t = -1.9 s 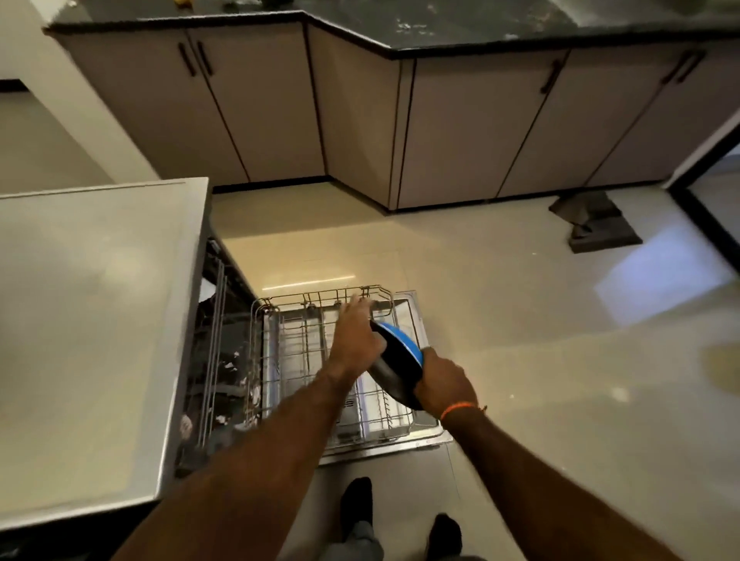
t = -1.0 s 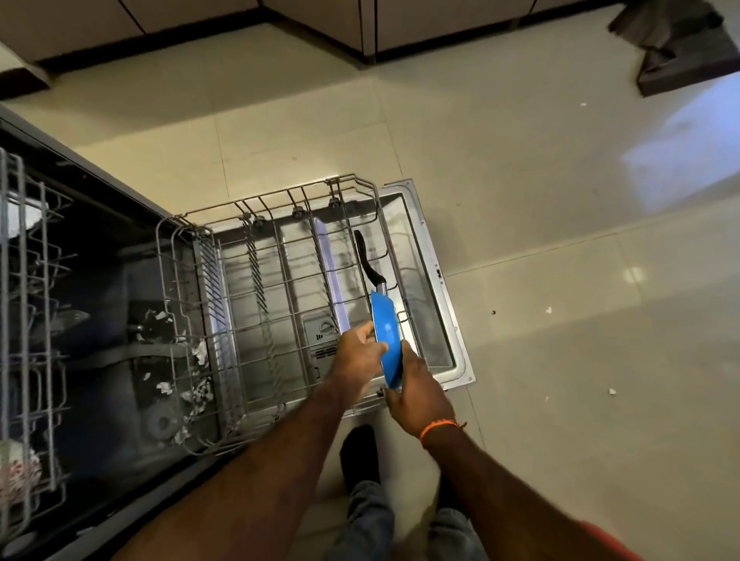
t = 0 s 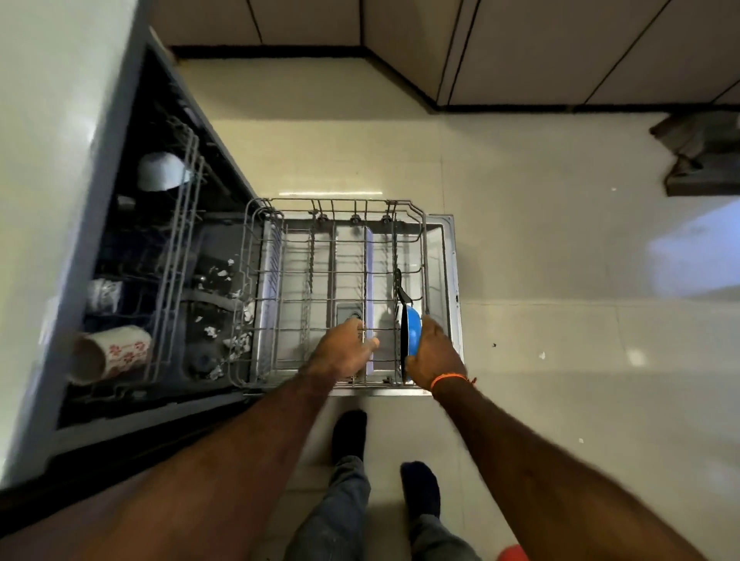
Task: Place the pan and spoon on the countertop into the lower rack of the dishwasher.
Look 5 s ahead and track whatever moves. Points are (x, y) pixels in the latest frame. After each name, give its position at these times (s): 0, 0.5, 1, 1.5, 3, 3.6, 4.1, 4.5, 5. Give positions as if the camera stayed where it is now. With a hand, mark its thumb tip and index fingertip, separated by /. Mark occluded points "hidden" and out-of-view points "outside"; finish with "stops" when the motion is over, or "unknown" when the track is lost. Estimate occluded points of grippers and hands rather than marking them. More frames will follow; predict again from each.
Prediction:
steel ladle spoon: hidden hidden hidden hidden hidden hidden outside (19, 386) (346, 310)
left hand: (379, 341)/(363, 329) (266, 464)/(235, 417) outside unknown
right hand: (410, 361)/(423, 320) (328, 433)/(308, 384) outside unknown

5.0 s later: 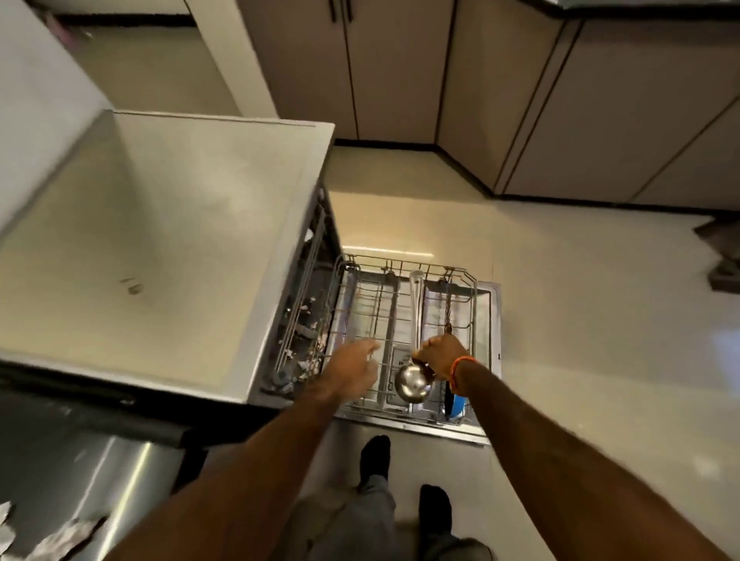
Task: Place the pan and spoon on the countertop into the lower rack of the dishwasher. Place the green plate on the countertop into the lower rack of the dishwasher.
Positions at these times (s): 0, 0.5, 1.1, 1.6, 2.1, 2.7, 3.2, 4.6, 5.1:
steel ladle spoon: (416, 345) (395, 359) (393, 367) (391, 373) stops
round green plate: outside outside outside outside outside outside outside (441, 334) (451, 266)
left hand: (376, 362)/(382, 345) (385, 373)/(387, 365) (382, 354)/(382, 364) (377, 354)/(376, 365) outside/(197, 544) outside outside (402, 312)/(408, 300) (426, 255)/(430, 249)
right hand: (412, 358)/(415, 358) (394, 371)/(394, 372) (400, 371)/(397, 365) (400, 370)/(395, 364) (235, 493)/(229, 483) outside outside (493, 326)/(486, 327) (480, 266)/(474, 262)

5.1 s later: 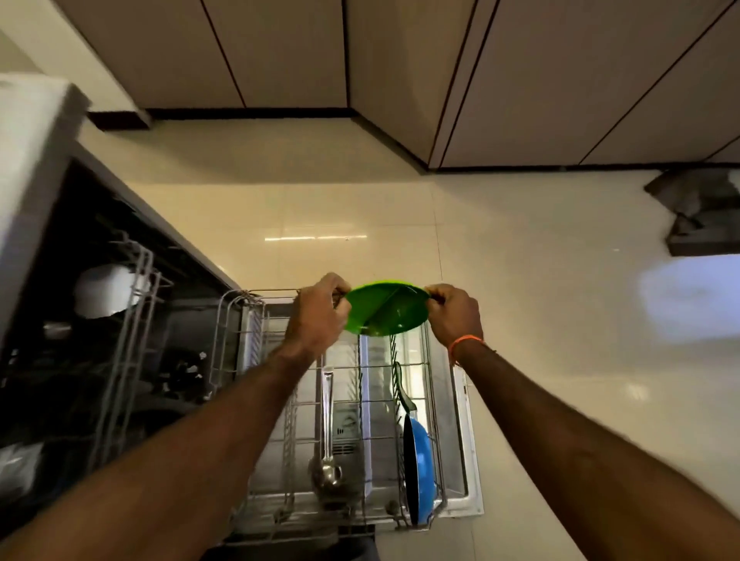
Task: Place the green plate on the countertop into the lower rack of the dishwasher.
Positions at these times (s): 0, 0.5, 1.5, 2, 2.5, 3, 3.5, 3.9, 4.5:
round green plate: (386, 309) (385, 291) (275, 294) (271, 315) stops
left hand: (344, 302)/(348, 291) (351, 285)/(357, 268) (235, 287)/(240, 274) (233, 323)/(232, 307) (261, 379)/(243, 358) outside unknown
right hand: (431, 305)/(420, 297) (420, 285)/(415, 278) (309, 296)/(304, 289) (302, 318)/(301, 310) (336, 384)/(335, 361) outside unknown

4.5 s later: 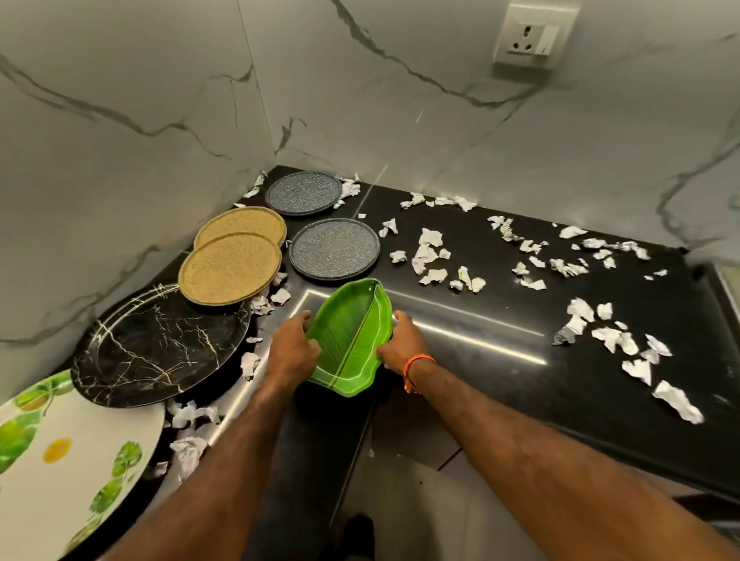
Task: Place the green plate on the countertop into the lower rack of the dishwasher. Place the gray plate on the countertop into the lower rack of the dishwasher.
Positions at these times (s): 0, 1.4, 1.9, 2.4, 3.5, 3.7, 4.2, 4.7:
leaf-shaped green plate: (348, 337) outside outside outside outside stops
left hand: (307, 348)/(313, 319) outside outside outside outside outside (522, 486)/(506, 445) (371, 376)/(356, 353)
right hand: (377, 353)/(386, 322) outside outside outside outside outside (584, 503)/(567, 484) (433, 362)/(425, 352)

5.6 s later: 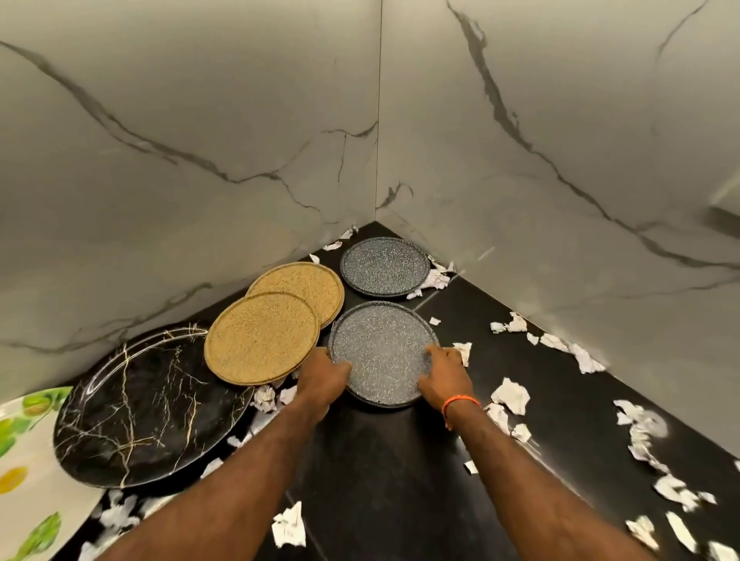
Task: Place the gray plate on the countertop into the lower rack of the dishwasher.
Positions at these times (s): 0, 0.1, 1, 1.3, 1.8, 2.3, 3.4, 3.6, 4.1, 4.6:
gray speckled plate: (384, 353) (380, 356) outside outside hidden hidden outside outside outside hidden
left hand: (348, 368)/(345, 366) (342, 366)/(342, 367) outside outside unknown
right hand: (426, 384)/(429, 355) (423, 392)/(428, 358) outside outside unknown

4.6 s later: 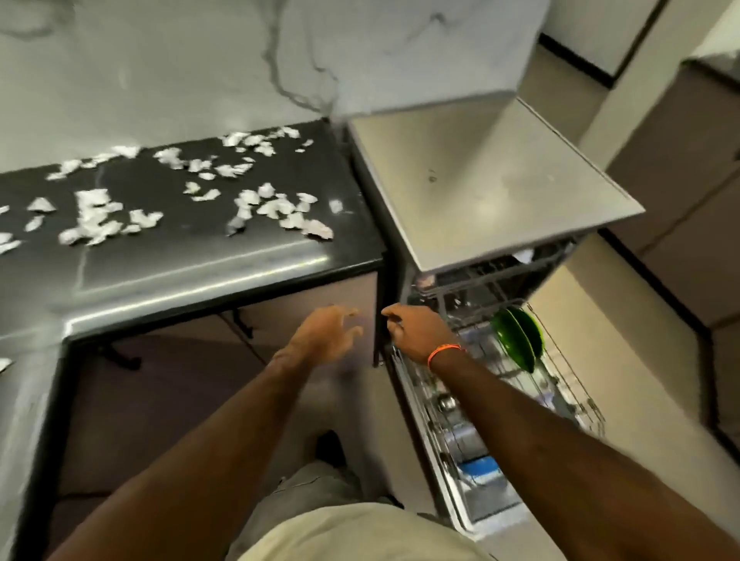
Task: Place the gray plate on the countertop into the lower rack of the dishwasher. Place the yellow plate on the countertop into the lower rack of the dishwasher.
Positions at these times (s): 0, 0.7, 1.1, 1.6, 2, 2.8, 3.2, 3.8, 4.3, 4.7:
yellow speckled plate: outside outside outside outside outside outside (39, 290) (249, 253) (412, 315) (445, 351)
left hand: (359, 330)/(354, 310) outside outside outside outside outside outside (195, 268)/(201, 256) (392, 316)/(399, 309) (439, 343)/(441, 336)
right hand: (392, 324)/(383, 315) (42, 352)/(33, 350) outside outside outside outside (42, 286)/(29, 277) (268, 281)/(267, 258) (434, 348)/(434, 335) (463, 372)/(461, 361)

